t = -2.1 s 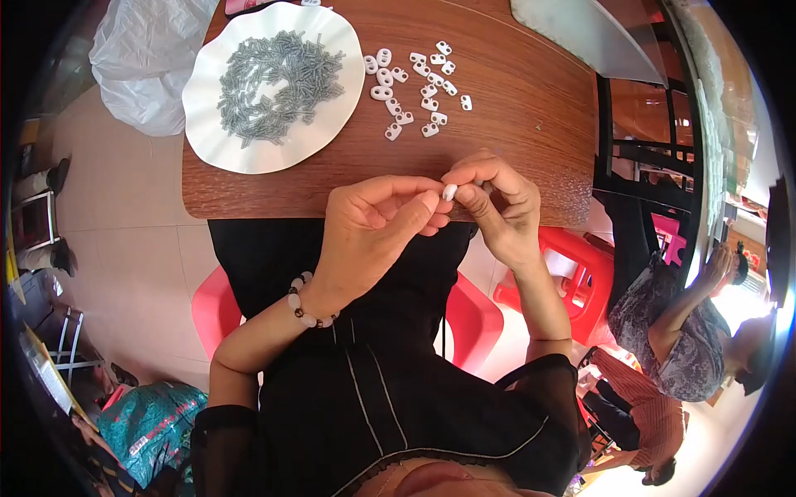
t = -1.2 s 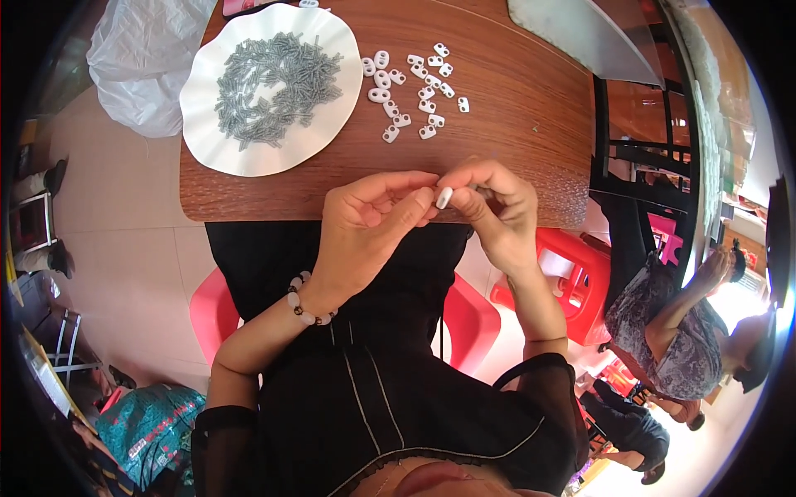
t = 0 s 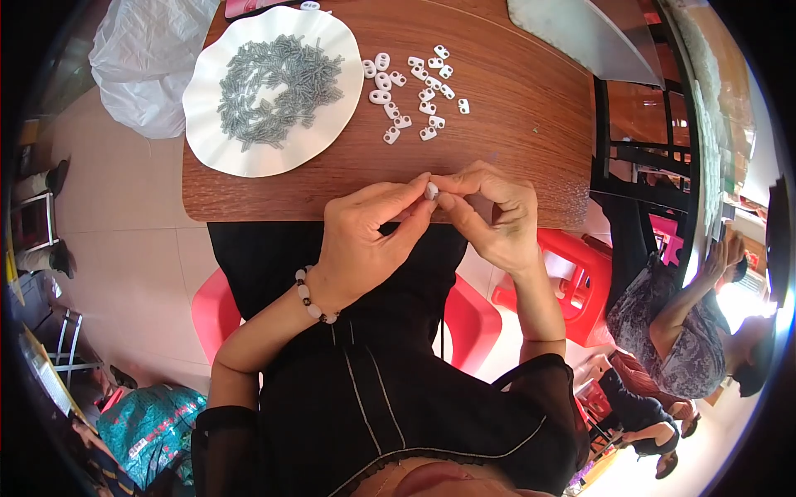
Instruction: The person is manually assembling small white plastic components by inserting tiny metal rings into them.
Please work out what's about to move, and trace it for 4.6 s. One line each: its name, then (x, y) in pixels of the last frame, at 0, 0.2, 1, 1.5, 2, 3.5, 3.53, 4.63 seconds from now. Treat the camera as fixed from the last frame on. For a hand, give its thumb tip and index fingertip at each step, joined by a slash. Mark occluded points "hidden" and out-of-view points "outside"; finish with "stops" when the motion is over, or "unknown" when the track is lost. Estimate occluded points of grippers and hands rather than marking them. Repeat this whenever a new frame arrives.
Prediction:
white oval plastic cord lock: (430, 191) (429, 195) (427, 183) (424, 182) (420, 185) (413, 184) (411, 184) (413, 211)
left hand: (425, 206)/(428, 174) (423, 213)/(427, 179) (416, 195)/(423, 170) (413, 187)/(418, 171) (411, 187)/(415, 175) (405, 188)/(402, 173) (406, 189)/(403, 173) (416, 215)/(412, 212)
right hand: (445, 199)/(436, 182) (448, 201)/(438, 183) (442, 203)/(443, 180) (441, 198)/(440, 182) (438, 198)/(441, 185) (433, 194)/(436, 179) (433, 194)/(434, 180) (429, 212)/(421, 205)

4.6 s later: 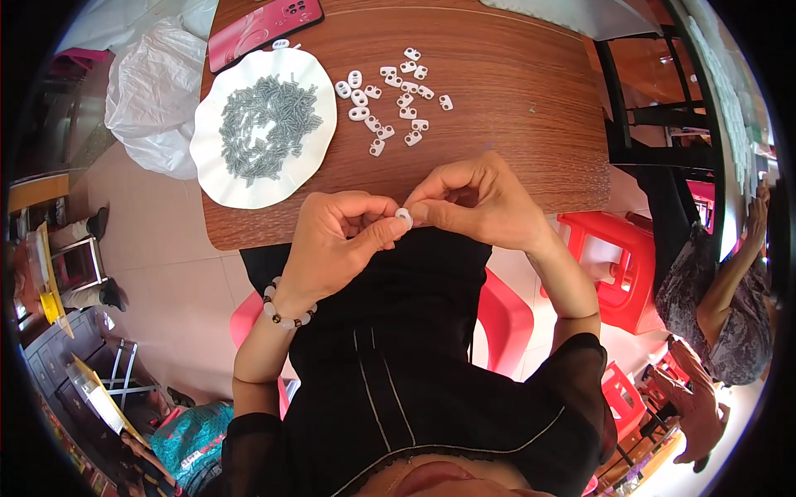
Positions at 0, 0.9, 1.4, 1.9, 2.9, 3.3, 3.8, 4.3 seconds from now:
white oval plastic cord lock: (404, 217) (404, 208) (399, 206) (393, 206) (413, 139) (426, 98) (445, 155) (416, 106)
left hand: (405, 221)/(406, 219) (404, 215)/(408, 206) (402, 216)/(409, 200) (402, 220)/(408, 200) (449, 190)/(491, 142) (422, 130)/(431, 75) (422, 153)/(447, 106) (413, 127)/(418, 88)
right hand: (419, 216)/(413, 210) (423, 208)/(421, 202) (424, 213)/(416, 203) (418, 217)/(407, 202) (483, 191)/(498, 167) (449, 106)/(464, 93) (462, 149)/(476, 133) (435, 124)/(450, 108)

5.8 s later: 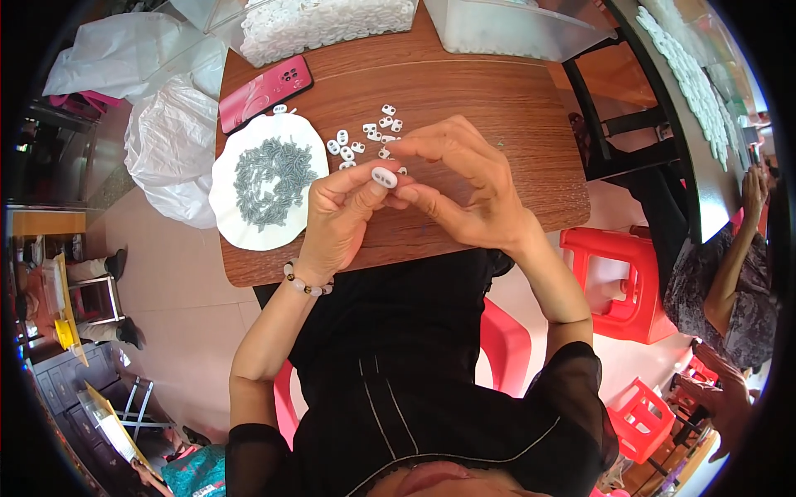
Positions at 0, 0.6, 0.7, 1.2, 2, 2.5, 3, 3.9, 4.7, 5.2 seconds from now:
white oval plastic cord lock: (384, 178) (406, 203) (416, 206) (435, 193) (448, 186) (445, 202) (435, 202) (421, 199) (419, 232) (409, 225)
left hand: (377, 180)/(394, 160) (403, 208)/(420, 194) (411, 210)/(428, 199) (434, 241)/(447, 241) (426, 241)/(442, 242) (409, 233)/(428, 229) (408, 231)/(427, 229) (416, 240)/(434, 244) (393, 222)/(413, 227) (387, 222)/(400, 222)
right hand: (413, 186)/(402, 146) (418, 225)/(398, 191) (424, 227)/(407, 195) (438, 207)/(433, 191) (453, 187)/(443, 177) (449, 206)/(440, 191) (451, 209)/(443, 193) (439, 200)/(428, 189) (428, 240)/(418, 217) (414, 236)/(407, 221)

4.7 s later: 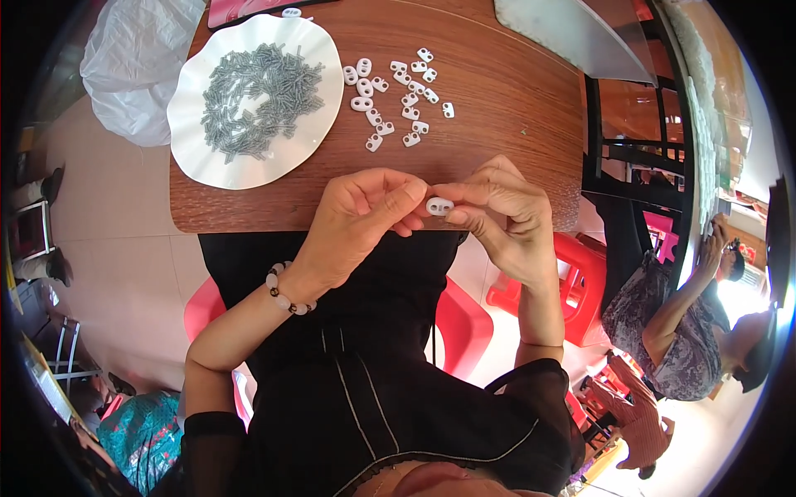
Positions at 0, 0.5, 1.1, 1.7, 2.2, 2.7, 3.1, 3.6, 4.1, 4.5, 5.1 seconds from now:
white oval plastic cord lock: (439, 206) (429, 194) (416, 194) (413, 185) (416, 189) (413, 181) (408, 178) (401, 168) (399, 166) (400, 167) (404, 175)
left hand: (415, 187)/(429, 197) (412, 187)/(419, 188) (410, 182)/(409, 191) (401, 175)/(406, 180) (404, 181)/(411, 177) (401, 171)/(408, 170) (394, 170)/(407, 162) (385, 161)/(400, 162) (378, 157)/(397, 160) (384, 159)/(401, 164) (388, 159)/(402, 164)
right hand: (447, 218)/(443, 189) (427, 207)/(425, 188) (422, 206)/(424, 195) (419, 202)/(419, 179) (428, 199)/(420, 180) (612, 494)/(608, 494) unknown

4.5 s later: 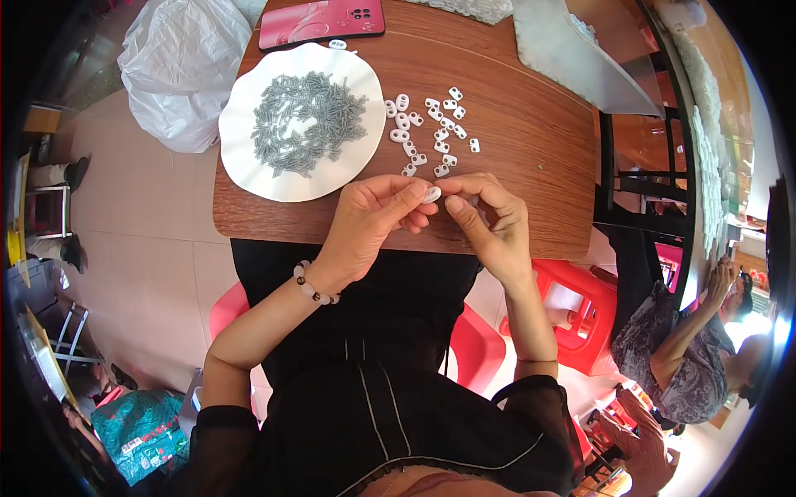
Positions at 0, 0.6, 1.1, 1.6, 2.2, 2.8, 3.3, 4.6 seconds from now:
white oval plastic cord lock: (430, 194) (433, 202) (445, 192) (455, 202) (453, 204) (464, 195) (458, 196) (467, 201)
left hand: (417, 186)/(431, 191) (421, 186)/(432, 191) (422, 189)/(432, 200) (429, 198)/(438, 202) (435, 206)/(443, 205) (427, 198)/(436, 198) stops
right hand: (449, 201)/(444, 187) (438, 207)/(437, 194) (460, 196)/(456, 191) (461, 199)/(457, 192) (461, 201)/(455, 193) (471, 199)/(470, 194) (467, 197)/(464, 188) (472, 199)/(473, 195)

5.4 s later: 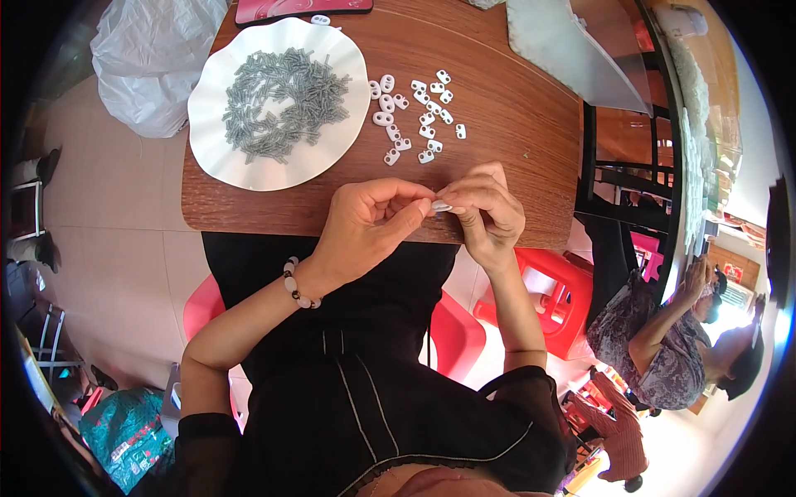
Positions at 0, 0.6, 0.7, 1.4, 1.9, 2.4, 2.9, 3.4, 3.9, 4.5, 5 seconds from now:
white oval plastic cord lock: (442, 206) (452, 68) (445, 66) (402, 57) (393, 49) (350, 31) (337, 35) stops
white oval plastic piece: hidden hidden hidden hidden hidden hidden hidden (439, 74) (353, 36) stops
right hand: (450, 203)/(449, 200) (463, 68)/(460, 62) (444, 69)/(442, 62) (423, 64)/(425, 58) (413, 61)/(419, 51) (395, 41)/(384, 30) (394, 131)/(391, 75) (437, 122)/(432, 96) outside outside outside

